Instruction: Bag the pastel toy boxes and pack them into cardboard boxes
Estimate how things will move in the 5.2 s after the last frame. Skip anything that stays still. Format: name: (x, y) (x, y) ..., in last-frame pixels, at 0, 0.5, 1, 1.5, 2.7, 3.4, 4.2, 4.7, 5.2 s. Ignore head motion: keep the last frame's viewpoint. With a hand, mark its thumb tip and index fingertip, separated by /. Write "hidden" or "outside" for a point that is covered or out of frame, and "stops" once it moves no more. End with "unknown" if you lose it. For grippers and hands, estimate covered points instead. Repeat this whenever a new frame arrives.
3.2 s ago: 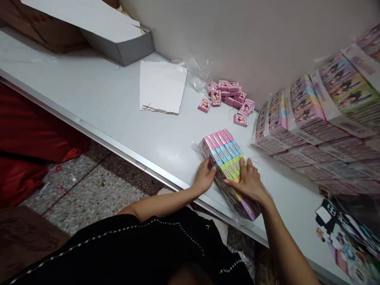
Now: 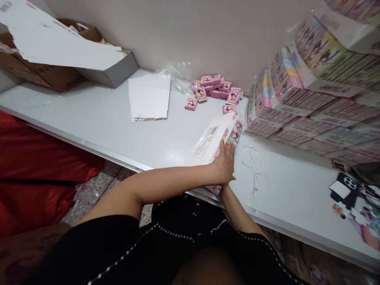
pastel toy display box in clear plastic bag: (217, 144) (222, 157) (206, 141) (204, 145) hidden (206, 144) (205, 145) (203, 150) (198, 151)
left hand: (252, 179)/(247, 156) (235, 153)/(232, 141) (193, 151)/(193, 144) (186, 157)/(185, 148) unknown

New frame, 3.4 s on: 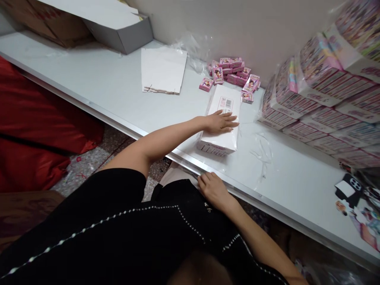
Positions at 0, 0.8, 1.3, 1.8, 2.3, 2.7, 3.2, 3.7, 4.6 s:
pastel toy display box in clear plastic bag: (221, 120) (222, 117) (221, 121) (215, 121) (213, 122) (213, 122) (214, 121) stops
left hand: (231, 130)/(238, 125) (206, 142)/(213, 138) (198, 144)/(205, 133) (193, 149)/(195, 151) (197, 156)/(193, 149) (189, 151)/(190, 152) (199, 155)/(199, 160) (199, 152)/(200, 156) (201, 161)/(202, 159)
right hand: (198, 182)/(197, 183) (223, 150)/(217, 144) (221, 149)/(218, 146) (218, 150)/(217, 147) (217, 150)/(215, 147) (216, 150)/(215, 148) (218, 151)/(213, 149) (218, 149)/(214, 147) (199, 150)/(209, 141)

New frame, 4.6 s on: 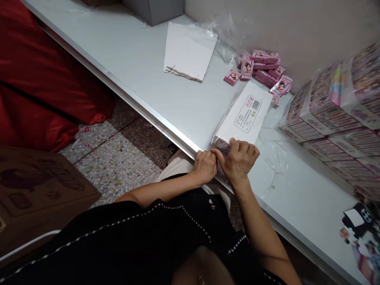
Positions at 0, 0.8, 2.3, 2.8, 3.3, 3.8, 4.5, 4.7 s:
pastel toy display box in clear plastic bag: (242, 120) (246, 116) (259, 125) (257, 126) (254, 120) (253, 121) (253, 119) (256, 117)
left hand: (214, 158)/(215, 156) (214, 145)/(229, 132) (225, 145)/(251, 143) (219, 140)/(248, 158) (223, 148)/(248, 161) (224, 152)/(245, 160) (226, 150)/(243, 155) (226, 149)/(244, 157)
right hand: (217, 146)/(229, 140) (222, 144)/(230, 140) (240, 166)/(237, 172) (236, 163)/(230, 167) (239, 165)/(234, 158) (233, 166)/(226, 162) (254, 160)/(248, 156) (252, 161)/(247, 159)

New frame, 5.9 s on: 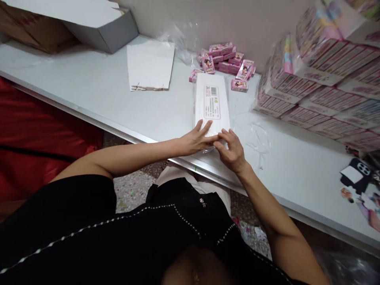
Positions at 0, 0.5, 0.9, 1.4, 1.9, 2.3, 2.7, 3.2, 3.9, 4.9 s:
pastel toy display box in clear plastic bag: (211, 108) (209, 105) (207, 106) (205, 105) (204, 105) (207, 103) (208, 103) (211, 100) (215, 100) (216, 101)
left hand: (202, 146)/(218, 146) (205, 145)/(210, 146) (209, 159)/(211, 144) (198, 142)/(203, 135) (193, 127)/(193, 133) (197, 123)/(194, 137) (185, 112)/(185, 116) (216, 124)/(209, 126) stops
right hand: (217, 146)/(213, 145) (217, 139)/(212, 137) (219, 136)/(212, 136) (217, 134)/(214, 135) (214, 130)/(214, 133) (215, 128)/(219, 131) (215, 127)/(220, 130) (234, 117)/(231, 119) (249, 137)/(249, 136) (230, 142)/(228, 145)

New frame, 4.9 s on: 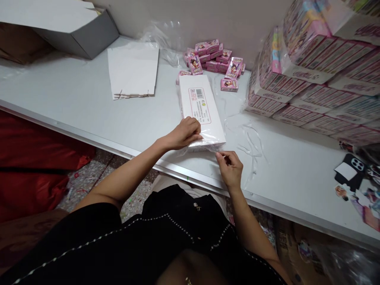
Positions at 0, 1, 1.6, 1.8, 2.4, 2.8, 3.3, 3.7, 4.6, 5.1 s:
pastel toy display box in clear plastic bag: (201, 111) (202, 111) (202, 110) (201, 109) (200, 110) (200, 110) (194, 107) (188, 111) (190, 110) (186, 112)
left hand: (203, 136)/(196, 136) (204, 147)/(196, 137) (203, 136)/(197, 139) (203, 135)/(198, 139) (204, 135)/(197, 138) (204, 136)/(196, 139) (204, 136)/(198, 134) (176, 138)/(176, 142) (186, 140)/(181, 141) (174, 134)/(181, 146)
right hand: (219, 153)/(218, 154) (233, 155)/(231, 154) (235, 132)/(233, 131) (228, 126)/(227, 128) (217, 128)/(218, 134) (242, 124)/(233, 124) (211, 141)/(207, 129) (206, 142)/(201, 132) stops

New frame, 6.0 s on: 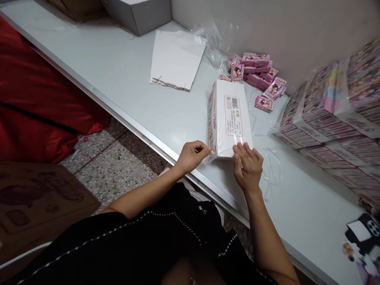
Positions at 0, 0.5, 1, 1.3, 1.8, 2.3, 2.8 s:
left hand: (213, 146)/(207, 154) (210, 145)/(210, 150) (209, 140)/(206, 144) (211, 137)/(208, 143) (207, 140)/(204, 141) (219, 159)/(219, 144) (216, 161)/(200, 136)

